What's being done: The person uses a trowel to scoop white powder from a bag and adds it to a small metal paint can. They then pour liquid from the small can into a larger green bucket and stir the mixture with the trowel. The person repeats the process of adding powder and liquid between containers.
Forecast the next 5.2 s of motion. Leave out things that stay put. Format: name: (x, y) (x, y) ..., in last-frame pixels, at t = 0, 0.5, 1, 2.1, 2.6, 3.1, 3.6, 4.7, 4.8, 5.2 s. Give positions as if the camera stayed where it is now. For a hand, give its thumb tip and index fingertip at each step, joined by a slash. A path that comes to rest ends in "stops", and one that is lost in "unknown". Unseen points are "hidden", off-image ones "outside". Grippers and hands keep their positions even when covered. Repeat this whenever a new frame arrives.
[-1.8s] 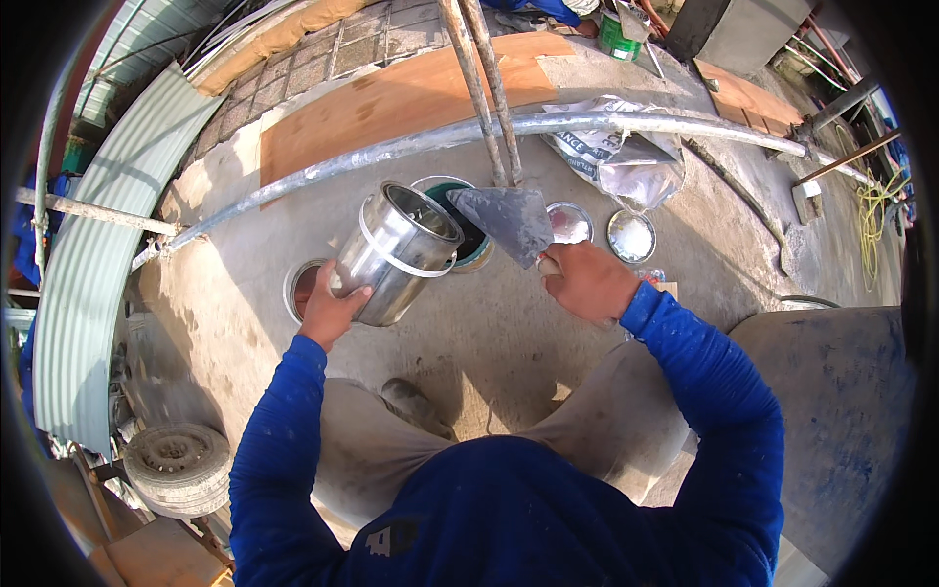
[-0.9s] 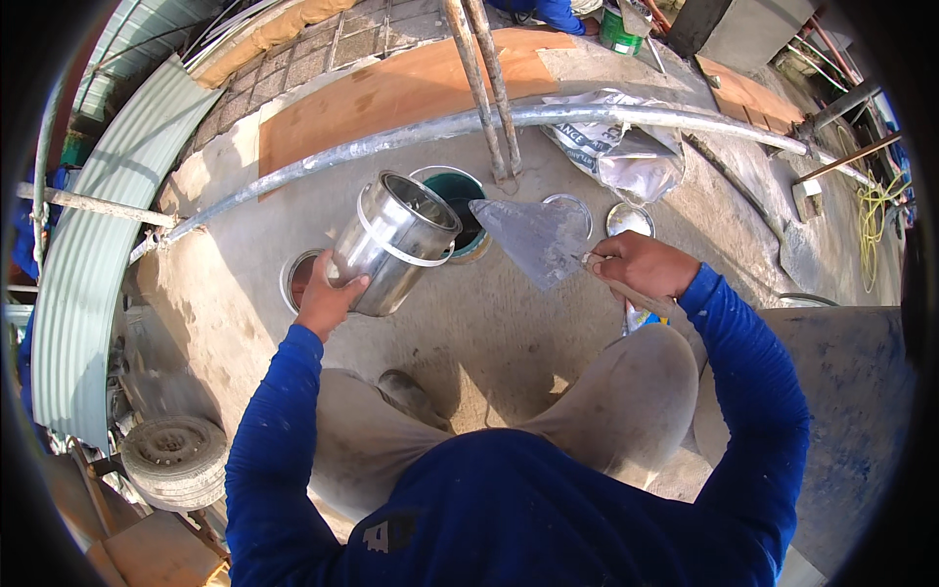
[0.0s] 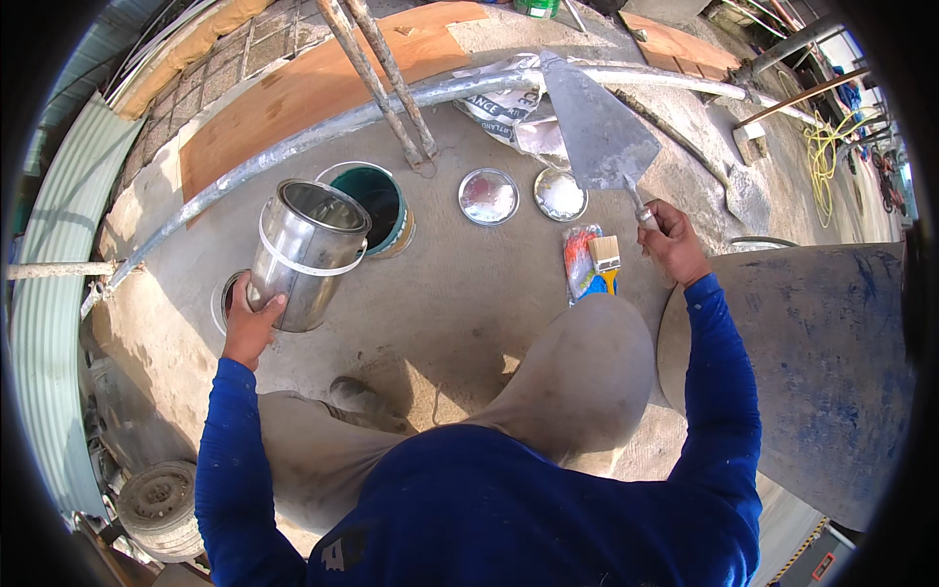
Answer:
large silver metal can with white handle: (308, 254) (306, 253) (311, 251) (336, 285) (478, 245) (515, 237) (498, 267) (508, 264) stops
pointed trowel with wooden handle: (606, 144) (652, 280) hidden (650, 264) stops
left hand: (282, 297)/(250, 272) (280, 300)/(250, 276) (286, 301)/(251, 280) (305, 323)/(282, 295) (353, 324)/(344, 288) (339, 291)/(328, 268) (328, 280)/(320, 264) (320, 358)/(315, 354) (318, 385)/(312, 381) (329, 400)/(322, 396)
right hand: (640, 232)/(637, 222) (634, 315)/(637, 314) (621, 234)/(623, 227) (301, 276)/(302, 271) (484, 237)/(490, 239) (525, 226)/(536, 232) (494, 278)/(497, 280) (593, 211)/(589, 209) (579, 208)/(574, 208) (578, 201)/(576, 201)

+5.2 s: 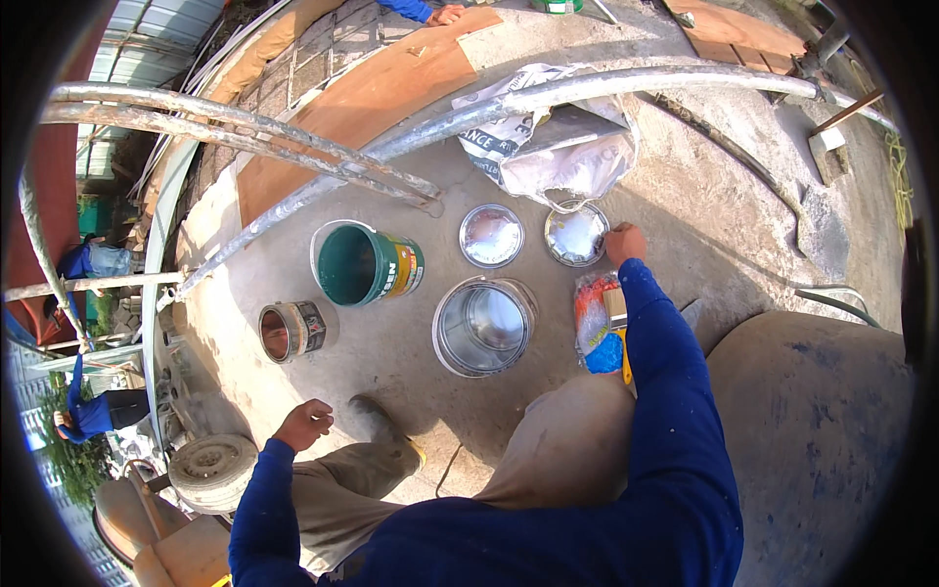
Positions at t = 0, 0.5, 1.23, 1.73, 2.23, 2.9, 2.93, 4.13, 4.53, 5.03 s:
round metal can lid: (577, 233) (568, 237) (549, 261) (551, 264) (544, 274) (548, 258) (546, 254) (284, 353) (293, 352) (270, 319)
left hand: (330, 421)/(329, 415) (337, 423)/(336, 417) (342, 414)/(340, 409) (347, 394)/(345, 387) (342, 392)/(340, 382) (316, 385)/(313, 373) (309, 383)/(306, 371) (130, 344)/(133, 345) (161, 329)/(160, 321) (271, 322)/(268, 317)
right hand: (612, 235)/(613, 233) (594, 229)/(593, 214) (566, 227)/(569, 229) (578, 245)/(573, 242) (572, 254)/(566, 252) (598, 238)/(591, 237) (600, 236)/(592, 234) (318, 318)/(310, 317) (322, 321)/(315, 322) (289, 297)/(288, 296)

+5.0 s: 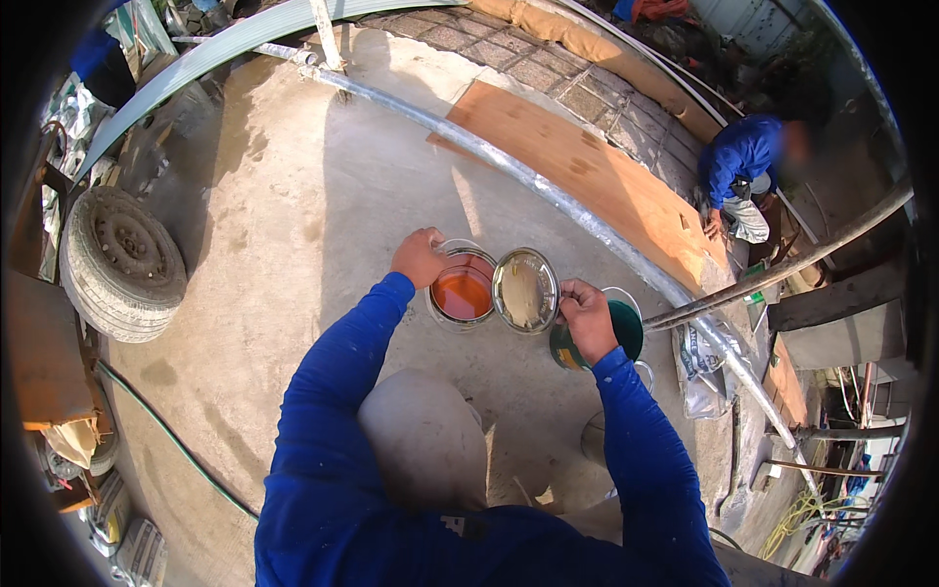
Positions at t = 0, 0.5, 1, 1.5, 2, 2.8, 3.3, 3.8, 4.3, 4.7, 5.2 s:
pointed trowel with wooden handle: hidden hidden hidden hidden hidden hidden hidden hidden (619, 512) (623, 513) (761, 465)
round metal can lid: (525, 291) (461, 283) (451, 305) (467, 287) stops
left hand: (447, 255)/(440, 243) (435, 251)/(434, 251) (424, 268)/(421, 252) (453, 271)/(452, 260) (470, 225)/(466, 209) (570, 183)/(567, 122) (505, 274)/(511, 247) (476, 280)/(488, 254) (442, 265)/(464, 254) (513, 335)/(529, 328) (527, 316)/(528, 297)
right hand: (561, 299)/(552, 293) (490, 309)/(486, 295) (477, 340)/(476, 323) (486, 332)/(487, 312) (498, 322)/(497, 302) (565, 424)/(568, 411) (553, 430)/(554, 417) (695, 452)/(697, 445) (607, 527)/(608, 528) (603, 526)/(599, 529) (722, 476)/(719, 473)

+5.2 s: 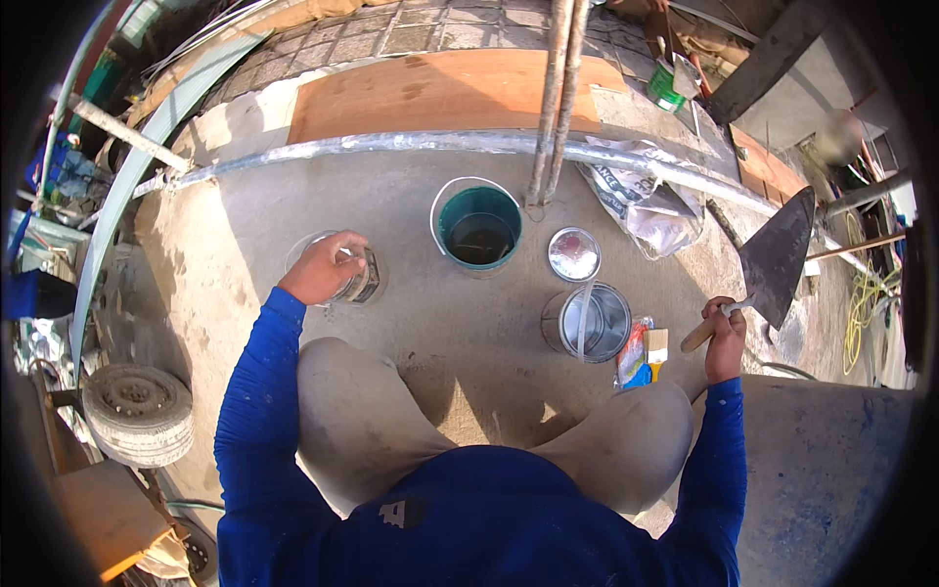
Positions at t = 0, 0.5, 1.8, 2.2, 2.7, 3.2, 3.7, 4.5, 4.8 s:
pointed trowel with wooden handle: (769, 271) (373, 150) (501, 162) (517, 171) (483, 180) (521, 187) (634, 247) (628, 174) (623, 173)
left hand: (363, 263)/(363, 246) (316, 263)/(296, 247) (329, 257)/(324, 237) (325, 264)/(318, 246) (311, 273)/(304, 258) (303, 274)/(296, 260) (285, 251)/(281, 236) (392, 351)/(394, 321) (405, 348)/(406, 320)
right hand: (714, 308)/(710, 306) (362, 220)/(366, 231) (510, 216)/(518, 210) (522, 234)/(535, 227) (494, 238)/(507, 230) (517, 253)/(530, 249) (616, 323)/(612, 327) (633, 212)/(634, 217) (625, 202)/(630, 207)

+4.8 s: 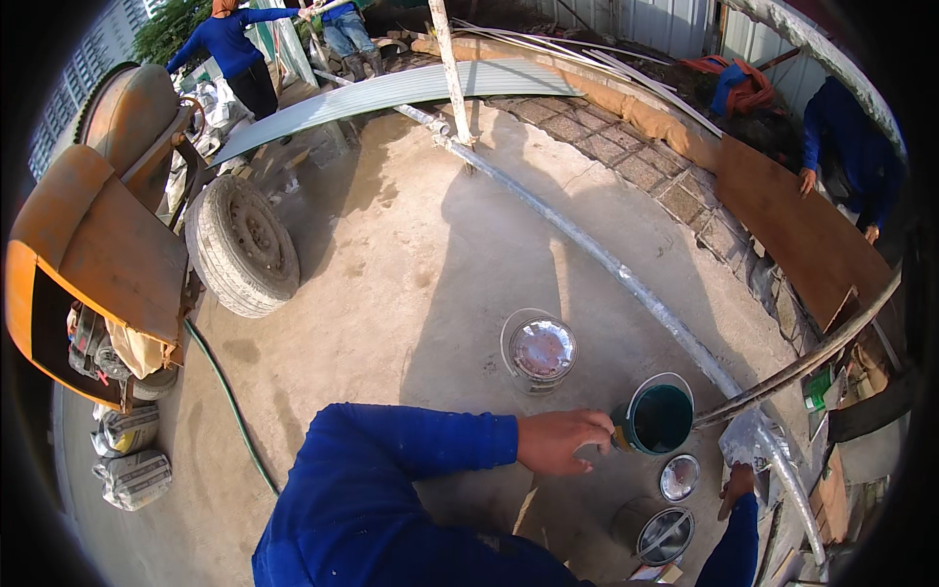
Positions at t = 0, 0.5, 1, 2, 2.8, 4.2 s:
pointed trowel with wooden handle: (744, 443) (734, 485) (718, 464) (742, 515) (742, 501) outside
left hand: (584, 471)/(600, 454) (562, 475)/(583, 457) (558, 472)/(581, 457) (568, 472)/(590, 459) (565, 474)/(585, 458) (576, 462)/(580, 449)
right hand: (729, 465)/(728, 471) (730, 512)/(722, 522) (710, 487)/(707, 496) (735, 543)/(723, 546) (704, 557)/(693, 540) outside

